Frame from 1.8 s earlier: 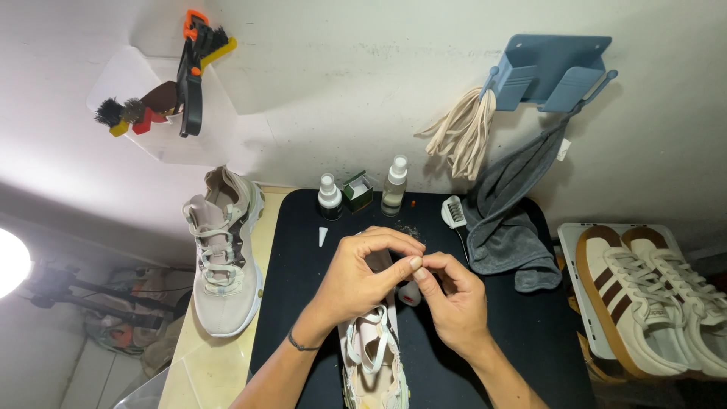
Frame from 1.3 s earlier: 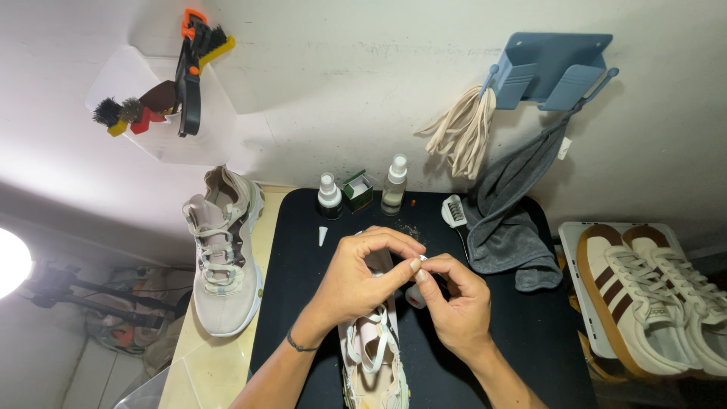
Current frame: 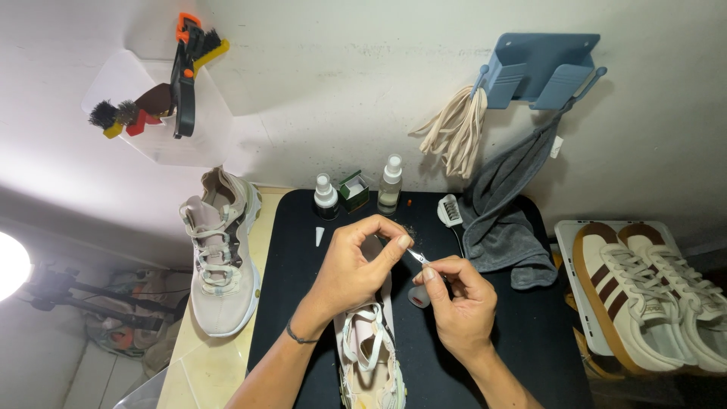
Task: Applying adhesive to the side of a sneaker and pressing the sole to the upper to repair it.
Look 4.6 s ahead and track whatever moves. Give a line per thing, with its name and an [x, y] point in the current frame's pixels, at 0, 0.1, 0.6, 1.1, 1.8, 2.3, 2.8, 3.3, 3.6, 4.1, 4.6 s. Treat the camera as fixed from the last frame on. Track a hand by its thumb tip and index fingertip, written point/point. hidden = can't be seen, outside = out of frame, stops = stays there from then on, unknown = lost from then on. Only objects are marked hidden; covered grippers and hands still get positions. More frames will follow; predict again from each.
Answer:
small white glue bottle with thin nozzle: [419, 294] [419, 294] [423, 294] [430, 299] [433, 299] stops
left hand: [409, 237]/[407, 247] [406, 226]/[401, 252] [439, 254]/[440, 242] [437, 255]/[426, 262] [442, 258]/[439, 257] [432, 257]/[428, 260] [418, 225]/[412, 232] [426, 236]/[432, 239] [427, 228]/[436, 233] [423, 227]/[422, 251] [418, 233]/[403, 248]
right hand: [426, 272]/[424, 273] [430, 269]/[427, 271] [434, 267]/[433, 266] [435, 271]/[430, 268] [440, 265]/[439, 265] [439, 269]/[436, 268] [442, 266]/[438, 269] [447, 264]/[442, 265] stops

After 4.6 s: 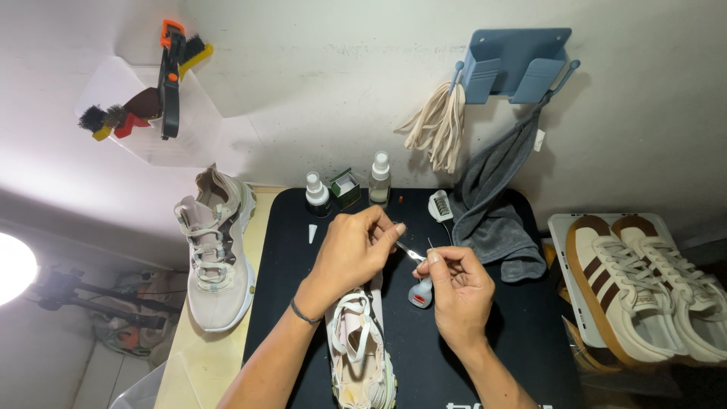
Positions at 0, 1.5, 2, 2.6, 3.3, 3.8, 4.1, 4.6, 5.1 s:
beige sneaker with white sole: [357, 327] [348, 331] [342, 317] stops
small white glue bottle with thin nozzle: [421, 292] [435, 272] [436, 220] [455, 229] [458, 226] [463, 227] [461, 236] [441, 223] [429, 220]
left hand: [403, 228]/[389, 242] [374, 264]/[352, 245] [360, 259]/[354, 233] [352, 249]/[349, 226] [342, 250]/[342, 227] stops
right hand: [432, 255]/[428, 257] [422, 280]/[424, 256] [434, 231]/[440, 204] [453, 238]/[461, 218] [462, 233]/[465, 218] [471, 230]/[473, 211] [466, 237]/[475, 222] [441, 223]/[452, 208] [427, 219]/[435, 204]

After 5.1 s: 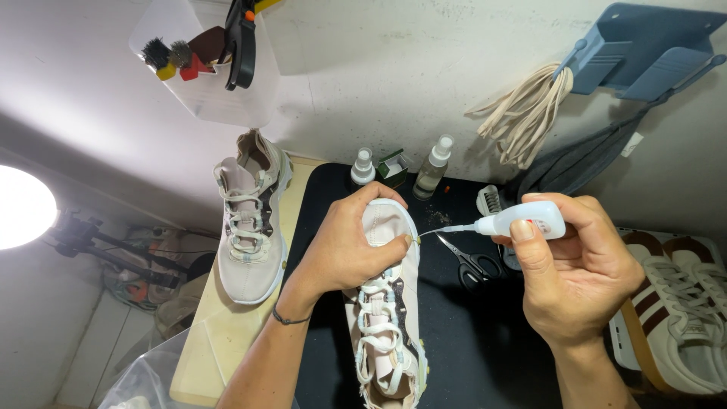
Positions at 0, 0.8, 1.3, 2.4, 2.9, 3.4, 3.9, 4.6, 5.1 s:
small white glue bottle with thin nozzle: [520, 222] [505, 217] [516, 222] [502, 217] [500, 215] [502, 217] stops
right hand: [519, 220]/[530, 205] [502, 214]/[509, 197] [514, 217]/[519, 204] [494, 215]/[504, 199] [494, 212]/[500, 199] [495, 214]/[501, 200] [496, 213]/[506, 199] stops

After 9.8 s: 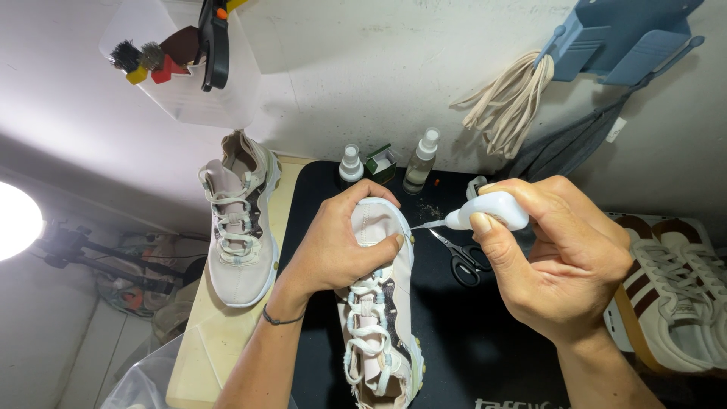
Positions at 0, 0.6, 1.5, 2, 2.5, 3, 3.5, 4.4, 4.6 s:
beige sneaker with white sole: [378, 307] [378, 307] [374, 313] [371, 316] [369, 318] [370, 320] [365, 319] [370, 318] [372, 318]
small white glue bottle with thin nozzle: [488, 212] [496, 217] [494, 269] [499, 285] stops
left hand: [397, 239]/[397, 211] [395, 238]/[397, 211] [397, 245]/[394, 217] [395, 249]/[392, 219] [394, 251]/[392, 220] [396, 253]/[393, 222] [397, 256]/[394, 224] [398, 262]/[397, 226] [400, 262]/[401, 228]
right hand: [480, 207]/[489, 195] [489, 212]/[495, 200] [495, 278]/[487, 244] [493, 293]/[502, 277] [489, 295]/[500, 280] [486, 304]/[502, 323] [394, 268]/[412, 264] [402, 271]/[417, 265] [405, 272]/[420, 267]

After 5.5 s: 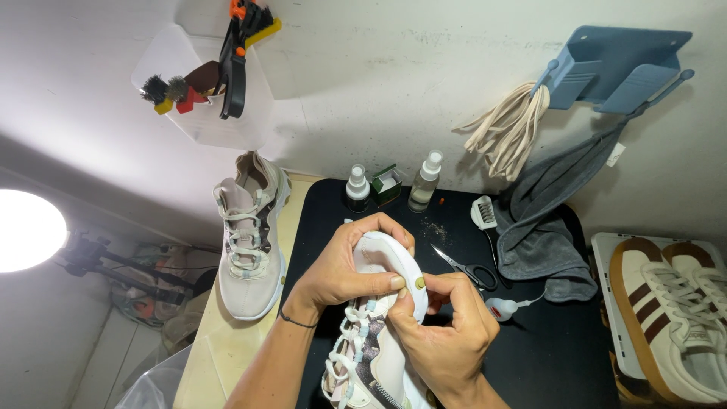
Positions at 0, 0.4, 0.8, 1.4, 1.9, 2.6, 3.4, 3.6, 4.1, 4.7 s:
beige sneaker with white sole: [377, 335] [376, 336] [376, 336] [374, 337] [373, 336] [373, 337] [378, 329] [379, 326] [377, 322] [369, 307]
left hand: [403, 283]/[407, 250] [403, 284]/[407, 251] [404, 285]/[408, 252] [402, 288]/[407, 254] [400, 286]/[405, 252] [400, 286]/[404, 253] [398, 272]/[401, 241] [395, 265]/[397, 236] [388, 258]/[389, 230] [375, 249]/[375, 219]
right hand: [408, 291]/[422, 289] [409, 295]/[423, 290] [409, 295]/[423, 289] [409, 296]/[424, 291] [406, 294]/[423, 290] [407, 296]/[421, 291] [407, 284]/[421, 285] [406, 277]/[420, 279] [398, 264]/[416, 271] [386, 256]/[404, 260]

